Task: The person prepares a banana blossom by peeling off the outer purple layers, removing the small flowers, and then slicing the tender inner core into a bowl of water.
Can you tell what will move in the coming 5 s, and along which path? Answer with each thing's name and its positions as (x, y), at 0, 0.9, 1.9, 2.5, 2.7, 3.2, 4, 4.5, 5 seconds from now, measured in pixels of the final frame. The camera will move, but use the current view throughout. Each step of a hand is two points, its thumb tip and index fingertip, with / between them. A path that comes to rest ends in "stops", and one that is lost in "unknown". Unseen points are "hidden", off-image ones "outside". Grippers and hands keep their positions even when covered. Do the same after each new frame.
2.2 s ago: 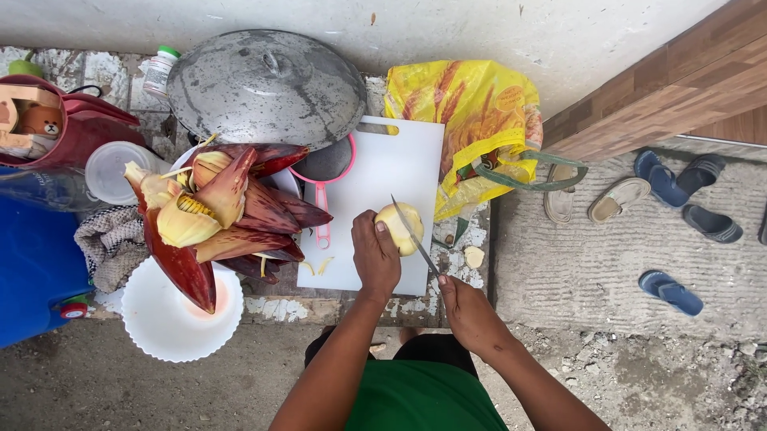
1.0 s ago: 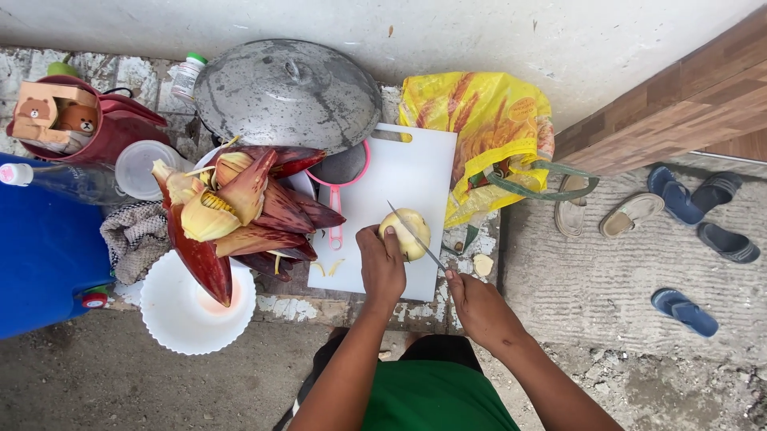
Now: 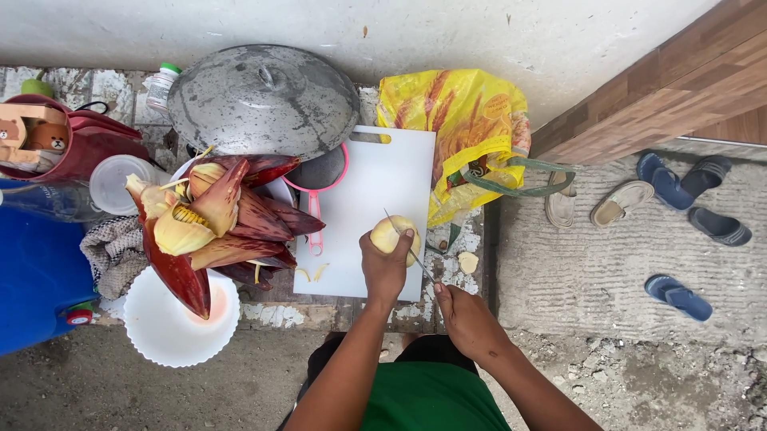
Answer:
kitchen knife: (419, 263) (423, 242) (408, 269) (408, 273) (406, 267) (398, 254) (406, 272) (408, 245) (401, 261)
left hand: (407, 230)/(381, 231) (392, 215)/(377, 225) (372, 251)/(361, 235) (377, 246)/(368, 233) (377, 245)/(369, 231) (381, 244)/(371, 231) (381, 242)/(372, 228) (388, 246)/(376, 232) (381, 245)/(375, 231)
right hand: (436, 284)/(443, 316) (447, 260)/(438, 282) (425, 298)/(424, 323) (421, 297)/(418, 321) (417, 284)/(412, 304) (411, 268)/(408, 290) (416, 285)/(411, 304) (413, 265)/(404, 295) (414, 281)/(404, 308)

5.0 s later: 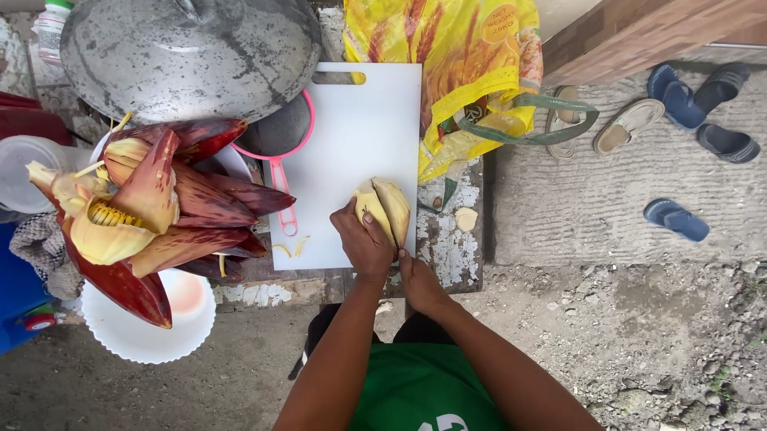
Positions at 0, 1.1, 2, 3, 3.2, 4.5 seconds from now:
kitchen knife: (391, 227) (388, 250) (394, 232) (437, 313) (405, 259) (376, 235)
pale banana blossom core: (382, 212) (375, 216) (380, 216) (356, 215) (353, 215) (354, 207)
left hand: (365, 217)/(356, 199) (366, 221)/(342, 205) (371, 220)/(345, 203) (340, 209)/(332, 194) (337, 210)/(324, 195) (344, 198)/(330, 191)
right hand: (407, 250)/(398, 277) (402, 283)/(396, 311) (401, 245)/(394, 270) (451, 327)/(458, 351) (420, 277)/(422, 298) (392, 260)/(388, 295)

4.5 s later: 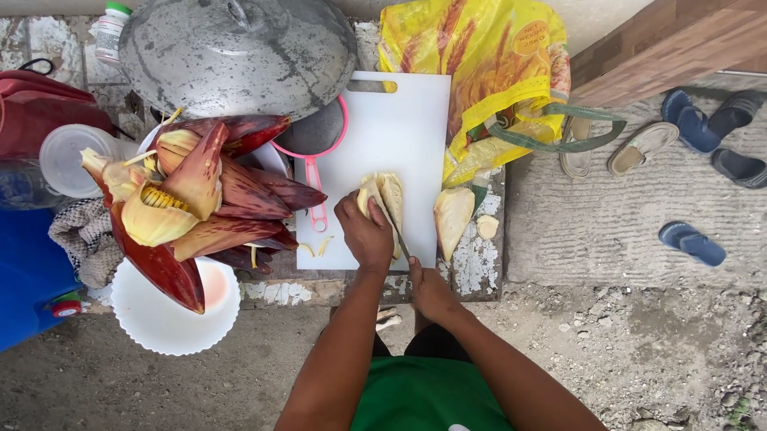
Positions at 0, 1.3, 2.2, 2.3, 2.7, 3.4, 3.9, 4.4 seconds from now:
kitchen knife: (398, 236) (395, 229) (386, 212) (385, 210) (380, 203) (401, 240) (439, 309) (415, 247)
pale banana blossom core: (379, 206) (378, 213) (376, 206) (375, 205) (372, 200) (378, 208) (377, 222) (370, 220)
left hand: (370, 196)/(356, 190) (354, 203)/(353, 197) (347, 195)/(350, 190) (348, 194)/(352, 189) (354, 195)/(353, 190) (361, 195)/(358, 190) (351, 202)/(359, 200) (376, 217)/(352, 207)
right hand: (413, 260)/(407, 296) (416, 251)/(412, 279) (402, 228)/(411, 261) (402, 222)/(410, 257) (395, 214)/(404, 248) (416, 275)/(415, 317) (461, 323)/(473, 355) (433, 268)/(427, 293)

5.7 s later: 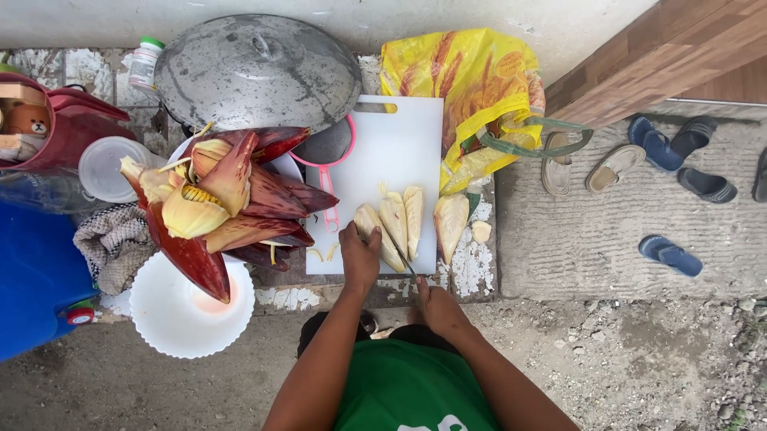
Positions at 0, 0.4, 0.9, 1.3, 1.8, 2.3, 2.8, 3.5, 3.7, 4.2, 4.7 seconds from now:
kitchen knife: (405, 263) (413, 273) (442, 264) (432, 273) (454, 256) (463, 268) (476, 249) (519, 225) (504, 243) (504, 247) (489, 242)
pale banana blossom core: (378, 236) (365, 239) (398, 263) (431, 260) (448, 268) (467, 271) (487, 286) (446, 301) (420, 304) (209, 351) (194, 292)
left hand: (374, 224)/(356, 219) (363, 231)/(357, 226) (380, 237)/(409, 241) (407, 233)/(419, 224) (423, 235)/(422, 230) (447, 235)/(452, 222) (467, 247)/(494, 264) (435, 260)/(468, 269) (376, 265)/(433, 265) (210, 318)/(187, 328) (209, 302)/(179, 300)
right hand: (421, 276)/(421, 307) (434, 297)/(436, 295) (463, 290)/(449, 290) (464, 280)/(459, 282) (493, 264)/(488, 261) (501, 272)/(486, 254) (511, 252)/(512, 239) (537, 253)/(521, 274) (519, 263)/(503, 282) (512, 258)/(496, 280) (496, 261)/(482, 283)

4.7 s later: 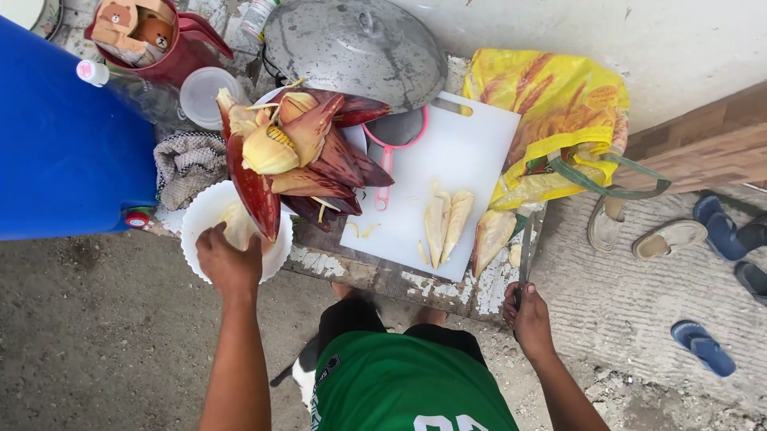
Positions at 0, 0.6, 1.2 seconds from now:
kitchen knife: (525, 263) (552, 285) (547, 283)
pale banana blossom core: (238, 227) (239, 248) (239, 248)
left hand: (247, 242)/(223, 232) (443, 225)/(420, 206) (450, 218)/(453, 215)
right hand: (527, 284)/(506, 303) (558, 311)/(532, 321) (558, 297)/(524, 306)

